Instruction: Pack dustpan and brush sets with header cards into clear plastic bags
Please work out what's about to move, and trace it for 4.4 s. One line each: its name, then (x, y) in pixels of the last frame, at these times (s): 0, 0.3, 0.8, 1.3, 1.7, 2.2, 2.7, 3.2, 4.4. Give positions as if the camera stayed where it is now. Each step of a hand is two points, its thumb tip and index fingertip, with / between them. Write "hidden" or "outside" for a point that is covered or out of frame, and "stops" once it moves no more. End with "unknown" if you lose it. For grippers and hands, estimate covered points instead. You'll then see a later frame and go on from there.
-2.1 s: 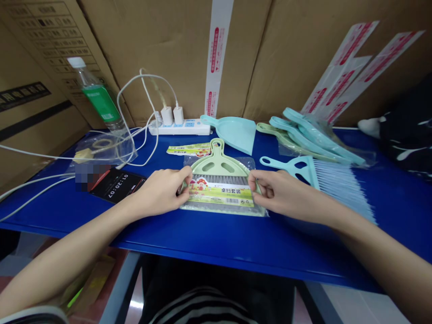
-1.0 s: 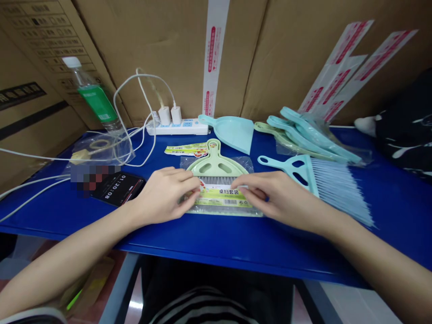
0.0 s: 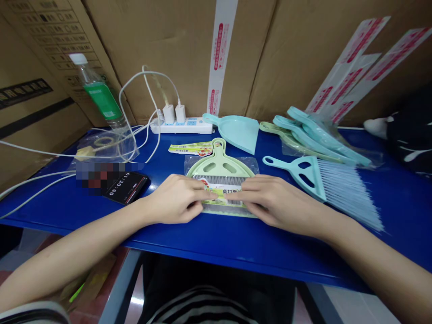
right hand: (244, 197)/(221, 203) (243, 198)/(223, 204) (239, 198)/(217, 202) (240, 200)/(215, 201) (240, 199)/(221, 204) (244, 197)/(226, 205) (247, 196)/(231, 204) (245, 197)/(232, 206) (253, 193)/(252, 210)

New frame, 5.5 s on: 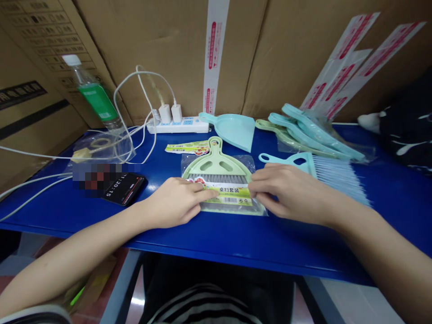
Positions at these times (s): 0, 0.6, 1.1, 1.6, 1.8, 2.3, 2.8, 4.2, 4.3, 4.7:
left hand: (196, 200)/(217, 196) (196, 200)/(217, 196) (196, 200)/(219, 196) (198, 201)/(217, 198) (199, 201)/(212, 200) (196, 199)/(206, 199) (194, 192)/(201, 195) (192, 193)/(199, 200) (192, 192)/(198, 199) (191, 191)/(187, 202)
right hand: (256, 190)/(264, 206) (246, 196)/(229, 206) (246, 196)/(231, 206) (249, 193)/(241, 207) (249, 193)/(239, 206) (244, 195)/(228, 203) (244, 194)/(237, 207) (239, 197)/(223, 202) stops

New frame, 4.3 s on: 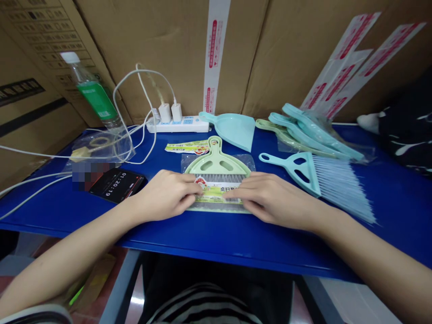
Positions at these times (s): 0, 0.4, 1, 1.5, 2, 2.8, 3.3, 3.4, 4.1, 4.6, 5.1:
left hand: (192, 191)/(198, 198) (191, 191)/(187, 202) (184, 179)/(180, 176) (186, 186)/(183, 179) (183, 187)/(182, 181) (179, 188)/(183, 182) (180, 188)/(183, 183) (181, 188)/(183, 182) (180, 188)/(183, 182) (181, 186)/(182, 183) (191, 188)/(184, 188)
right hand: (240, 196)/(223, 202) (241, 196)/(226, 203) (244, 185)/(238, 167) (252, 186)/(236, 169) (251, 190)/(236, 171) (243, 188)/(237, 171) (253, 191)/(237, 174) (254, 191)/(237, 173) (248, 187)/(236, 173) (245, 177)/(238, 161) (245, 165)/(238, 149)

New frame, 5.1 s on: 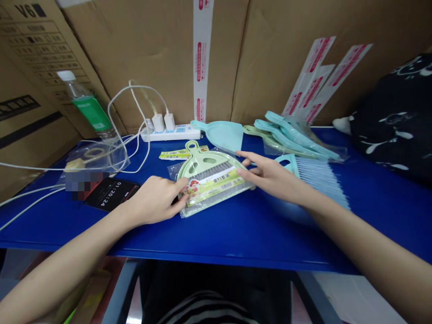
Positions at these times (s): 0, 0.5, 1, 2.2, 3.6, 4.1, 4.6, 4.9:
bagged green dustpan and brush set: (208, 178) (210, 174) (219, 171) (221, 169) hidden hidden (305, 123) (302, 124)
left hand: (185, 194)/(178, 195) (197, 211)/(199, 212) (192, 187)/(182, 189) (179, 177)/(178, 169) (174, 178)/(176, 168) (175, 179)/(176, 173) (175, 181)/(176, 175) (176, 181)/(177, 177)
right hand: (234, 169)/(228, 155) (229, 173)/(223, 167) (239, 158)/(227, 154) (238, 184)/(229, 140) unknown

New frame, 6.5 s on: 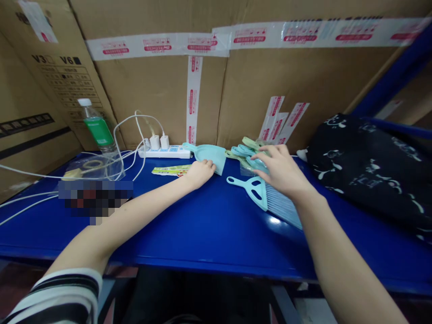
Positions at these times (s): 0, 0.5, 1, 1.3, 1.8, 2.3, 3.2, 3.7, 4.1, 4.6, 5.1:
light blue dustpan: (209, 156) (203, 164) (208, 196) (208, 201) (218, 211) (217, 210) (218, 214) (215, 214) (214, 215) (215, 214) (204, 212)
light blue hand brush: (265, 195) (267, 194) (246, 201) (232, 199) (218, 202) (219, 205) (218, 208) (218, 209) (218, 210) (217, 209) (208, 210)
left hand: (206, 170)/(210, 170) (197, 183)/(200, 186) (215, 227)/(218, 225) (173, 182)/(173, 180) (179, 190)/(186, 190) (190, 188)/(190, 199) (188, 195)/(198, 195) (192, 191)/(195, 200) (192, 196)/(193, 203) (191, 198)/(197, 199) (174, 198)/(184, 200)
right hand: (252, 167)/(246, 162) (240, 185)/(237, 186) (223, 186)/(217, 184) (206, 191)/(199, 188) (196, 193)/(188, 192) (196, 209)/(185, 191) (196, 211)/(185, 194) (194, 213)/(183, 193) (194, 214)/(184, 192) (193, 214)/(185, 186) (202, 205)/(195, 178)

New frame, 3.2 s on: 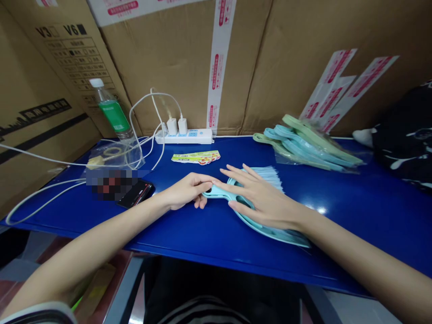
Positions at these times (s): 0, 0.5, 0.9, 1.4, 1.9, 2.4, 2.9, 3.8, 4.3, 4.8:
light blue dustpan: (257, 210) (256, 211) (255, 212) (253, 210) (239, 207) (231, 200) stops
light blue hand brush: (254, 202) (255, 204) (254, 205) (252, 203) (240, 202) (231, 197) stops
left hand: (214, 185)/(225, 185) (220, 181)/(223, 191) (220, 186)/(221, 194) (219, 189)/(225, 189) (199, 187)/(209, 190) (191, 186)/(202, 189) (185, 186)/(194, 193) stops
right hand: (226, 204)/(210, 183) (223, 206)/(208, 182) (223, 207)/(209, 181) (222, 207)/(210, 175) (231, 196)/(221, 165) (243, 190)/(236, 163) (231, 191)/(220, 170) (252, 197)/(238, 169) (241, 214)/(250, 217) (252, 205)/(273, 215)

